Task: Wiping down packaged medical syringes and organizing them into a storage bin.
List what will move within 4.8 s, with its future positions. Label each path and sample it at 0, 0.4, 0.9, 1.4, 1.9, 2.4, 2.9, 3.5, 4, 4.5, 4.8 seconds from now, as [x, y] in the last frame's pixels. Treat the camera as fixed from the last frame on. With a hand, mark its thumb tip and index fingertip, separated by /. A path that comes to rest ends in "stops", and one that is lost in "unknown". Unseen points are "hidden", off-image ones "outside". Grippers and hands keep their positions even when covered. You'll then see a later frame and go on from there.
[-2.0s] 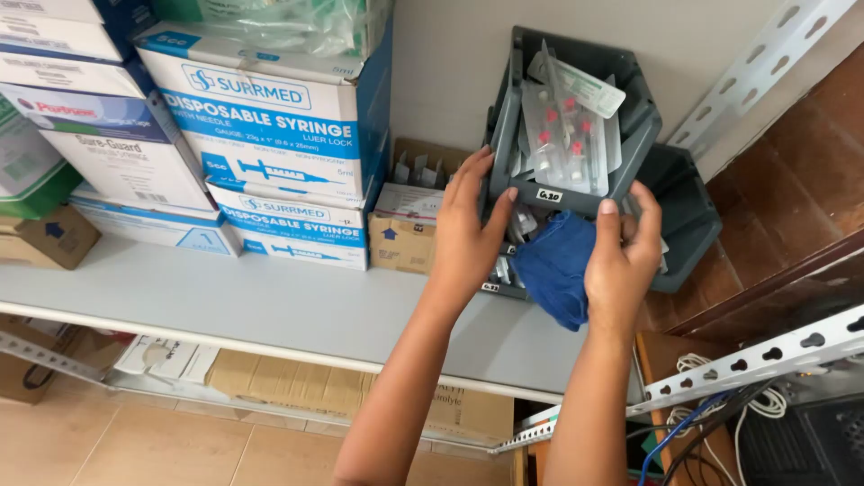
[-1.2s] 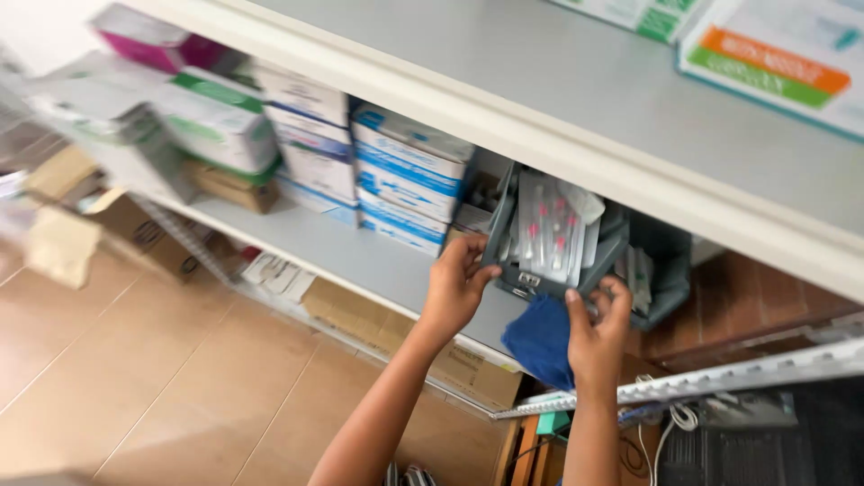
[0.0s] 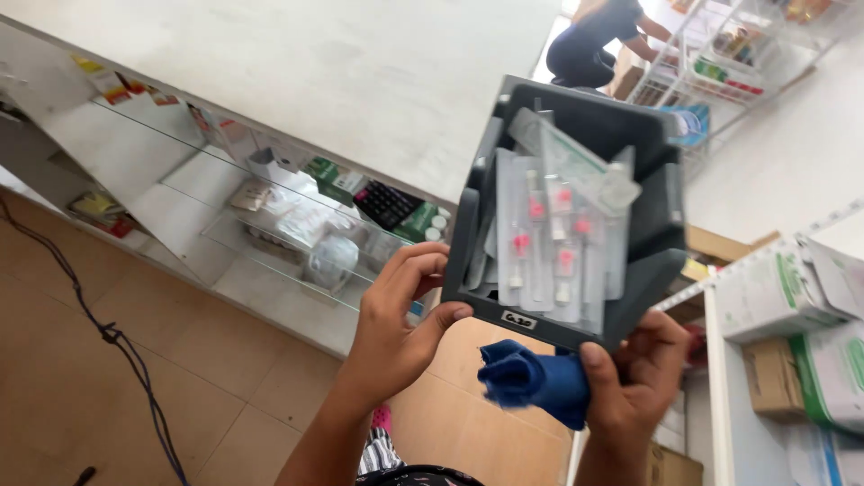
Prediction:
dark gray storage bin: [567, 213] [524, 115] [467, 113] [449, 96] [445, 85] [443, 77] [427, 79] [425, 78] [422, 76] stops
blue cloth: [537, 382] [508, 283] [517, 228] [514, 182] [507, 179] [505, 183] [506, 177] [505, 180] [506, 178] [506, 178] [506, 171]
bunch of pink-capped syringe packets: [560, 223] [509, 119] [467, 107] [451, 83] [454, 70] [447, 81] [432, 69] [425, 72] [423, 68] [432, 65] [435, 60]
left hand: [470, 307]/[450, 267] [441, 211]/[421, 178] [443, 194]/[412, 154] [465, 161]/[451, 113] [453, 135]/[435, 74] [462, 143]/[445, 81] [470, 144]/[454, 91] [476, 148]/[455, 95] stops
right hand: [590, 343]/[636, 320] [551, 226]/[586, 197] [522, 173]/[542, 145] [508, 140]/[529, 104] [451, 117]/[488, 45] [458, 136]/[472, 54] [461, 125]/[460, 41] [463, 119]/[462, 59] [468, 117]/[453, 44] [467, 119]/[464, 36] [468, 117]/[466, 29]

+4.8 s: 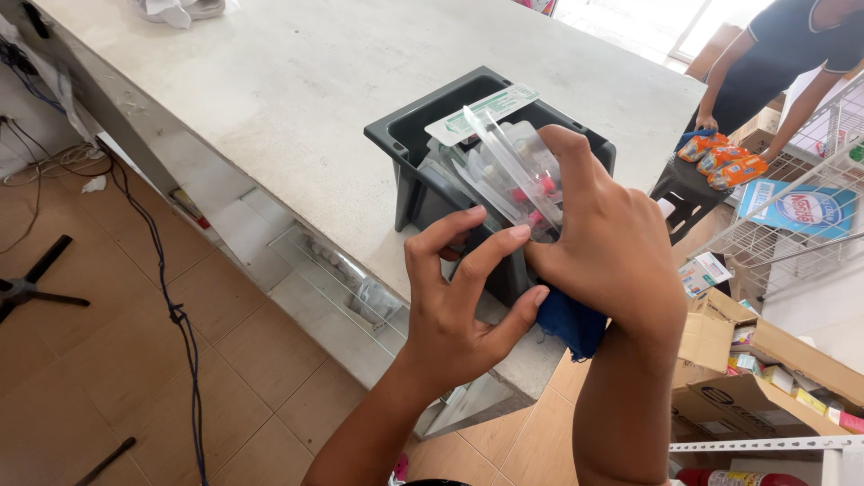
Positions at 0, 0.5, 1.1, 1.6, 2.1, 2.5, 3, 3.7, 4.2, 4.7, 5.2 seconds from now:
dark gray storage bin: [486, 165] [465, 150] [463, 128] [467, 95] [466, 90] [466, 90] [466, 90] [466, 90] [466, 72] [564, 8] [758, 138]
blue cloth: [571, 321] [566, 293] [580, 280] [582, 330] [587, 323] [572, 331] [604, 293] [603, 168] [578, 180] [617, 138] [771, 316]
bunch of pink-capped syringe packets: [506, 162] [517, 143] [565, 119] [490, 228] [505, 244] [510, 224] [528, 217] stops
bunch of green-printed syringe packets: hidden [452, 161] [475, 148] [459, 119] [459, 117] [459, 117] [459, 117] [459, 117] [465, 91] [546, 17] [702, 153]
left hand: [537, 290]/[517, 235] [530, 269]/[483, 204] [494, 203]/[451, 125] [442, 153]/[403, 76] [511, 248]/[501, 200] [506, 222]/[502, 187] [526, 254]/[507, 190] [494, 94]/[466, 52] [500, 100]/[434, 56] [578, 31]/outside [759, 192]/[724, 101]
right hand: [535, 236]/[554, 131] [517, 199]/[564, 110] [539, 172]/[612, 95] [523, 280]/[497, 182] [517, 279]/[509, 165] [533, 250]/[527, 219] [561, 215]/[581, 192] [555, 77]/[555, 38] [522, 101]/[535, 77] [636, 20]/outside [848, 184]/outside

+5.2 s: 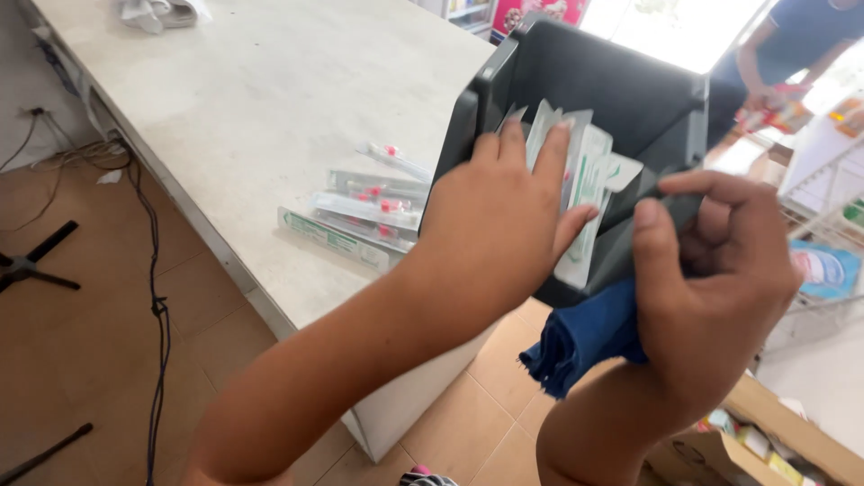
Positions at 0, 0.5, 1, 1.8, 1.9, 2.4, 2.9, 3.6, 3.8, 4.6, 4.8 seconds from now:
dark gray storage bin: [574, 155] [580, 421] outside outside outside outside outside outside outside outside outside
blue cloth: [581, 337] outside outside outside outside outside outside outside outside outside outside
bunch of green-printed syringe packets: [574, 175] [583, 421] [551, 484] outside outside outside outside [482, 477] [486, 480] outside outside
left hand: [590, 212]/[557, 119] [588, 477]/[579, 375] outside/[535, 463] outside/[589, 483] outside/[584, 478] outside/[569, 475] outside/[531, 458] outside/[463, 452] outside/[472, 470] outside outside
right hand: [649, 205]/[682, 189] outside outside outside outside outside outside outside outside outside outside

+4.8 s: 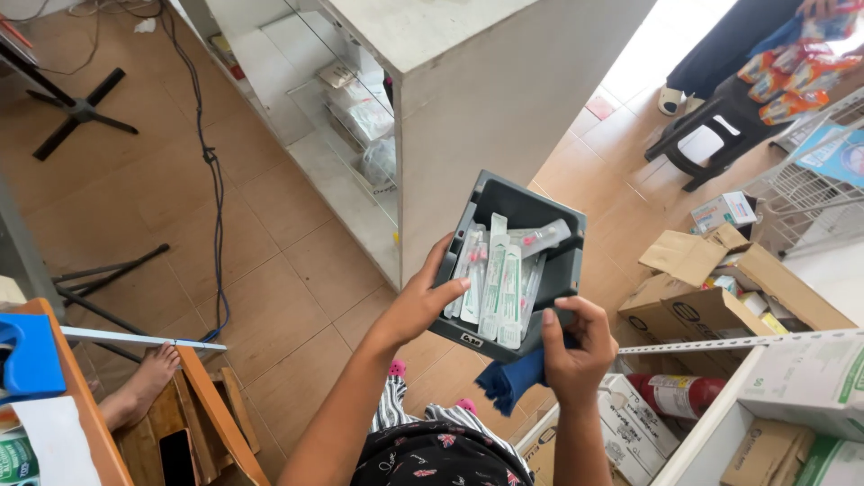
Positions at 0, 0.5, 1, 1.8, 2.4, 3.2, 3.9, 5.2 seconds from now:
dark gray storage bin: [513, 265] [511, 270] [558, 329] [579, 339] [583, 352] [603, 58] outside outside
blue cloth: [512, 379] [537, 404] [509, 385] [570, 441] [530, 437] [575, 212] outside outside
bunch of green-printed syringe packets: [502, 277] [504, 281] [552, 329] [565, 337] [570, 354] [570, 73] outside outside
left hand: [465, 281]/[458, 234] [476, 307]/[462, 250] [522, 340]/[518, 296] [528, 349]/[539, 300] [540, 343]/[560, 299] [455, 137]/[452, 62] outside outside
right hand: [549, 312]/[565, 302] [579, 340]/[578, 327] [494, 379]/[534, 351] [617, 474]/[632, 457] [562, 405]/[579, 408] [623, 145]/[652, 161] outside outside

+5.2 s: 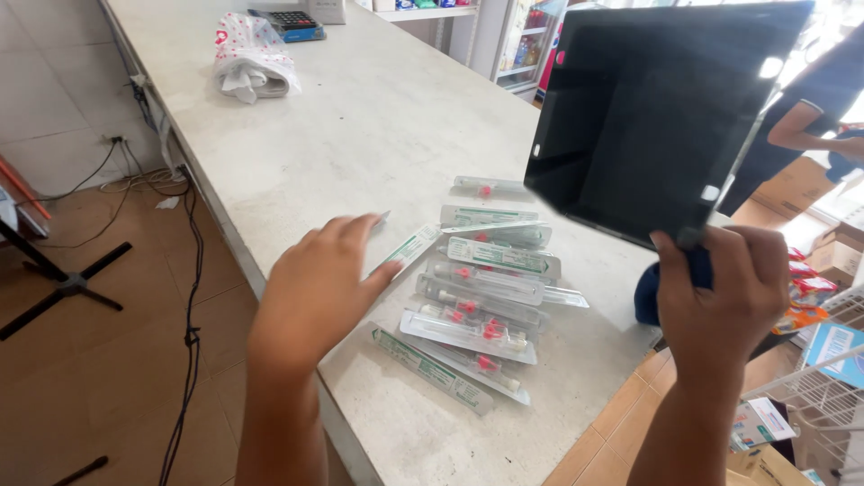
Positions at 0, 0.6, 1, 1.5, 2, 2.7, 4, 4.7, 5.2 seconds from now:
dark gray storage bin: [655, 121] outside outside outside outside outside outside [458, 351] [339, 261]
blue cloth: [656, 290] outside outside outside outside outside outside outside [517, 351]
clear pink-capped syringe packet: [378, 221] [330, 169] stops
left hand: [399, 266]/[373, 216] [396, 292]/[383, 258] outside outside outside outside outside outside/[283, 370] [331, 352]/[262, 315]
right hand: [660, 240]/[691, 248] outside outside outside outside outside outside outside/[591, 469] [504, 305]/[502, 280]

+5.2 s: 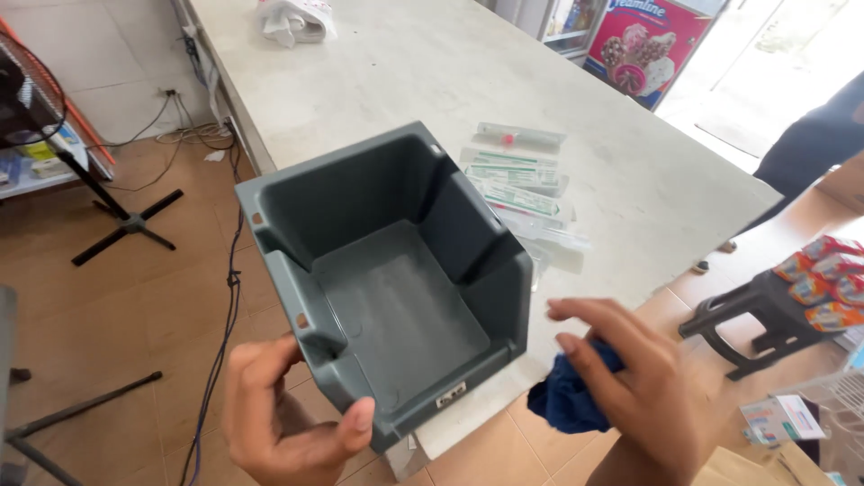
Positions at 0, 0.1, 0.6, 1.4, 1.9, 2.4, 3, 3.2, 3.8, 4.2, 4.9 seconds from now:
dark gray storage bin: [389, 283] [382, 259] [419, 210] [363, 238] [333, 260] [234, 177] [337, 206] [377, 199] [427, 195] [405, 180] [405, 180]
blue cloth: [574, 392] [591, 374] [580, 341] [692, 273] [715, 273] [664, 284] [642, 284] [641, 283] [645, 278] [730, 326] [825, 314]
single syringe packet: hidden hidden hidden [624, 170] [634, 169] [595, 178] [574, 187] [570, 189] [583, 177] [698, 283] [863, 272]
clear pink-capped syringe packet: [377, 162] [377, 162] [377, 162] [377, 162] [377, 162] [377, 162] [434, 158] [463, 157] hidden hidden [629, 144]
white green-printed syringe packet: hidden hidden hidden hidden [460, 231] [460, 231] [459, 256] [482, 255] [532, 280] [543, 238] [543, 238]
white green-printed syringe packet: hidden hidden hidden [481, 143] [481, 143] [481, 143] [494, 150] [503, 150] hidden hidden hidden
left hand: [378, 386]/[308, 336] [375, 366]/[307, 320] [388, 270]/[340, 219] [381, 277]/[313, 261] [354, 329]/[313, 315] [204, 198]/[154, 173] [309, 216]/[268, 191] [342, 203]/[307, 175] [422, 216]/[372, 183] unknown
right hand: [562, 338]/[561, 309] [570, 313]/[571, 278] [535, 271]/[569, 237] [676, 202]/[673, 175] [686, 205]/[680, 177] [652, 217]/[645, 191] [620, 230]/[614, 200] [616, 230]/[609, 198] [623, 209]/[621, 176] [755, 284]/[750, 268] [824, 376]/[825, 343]

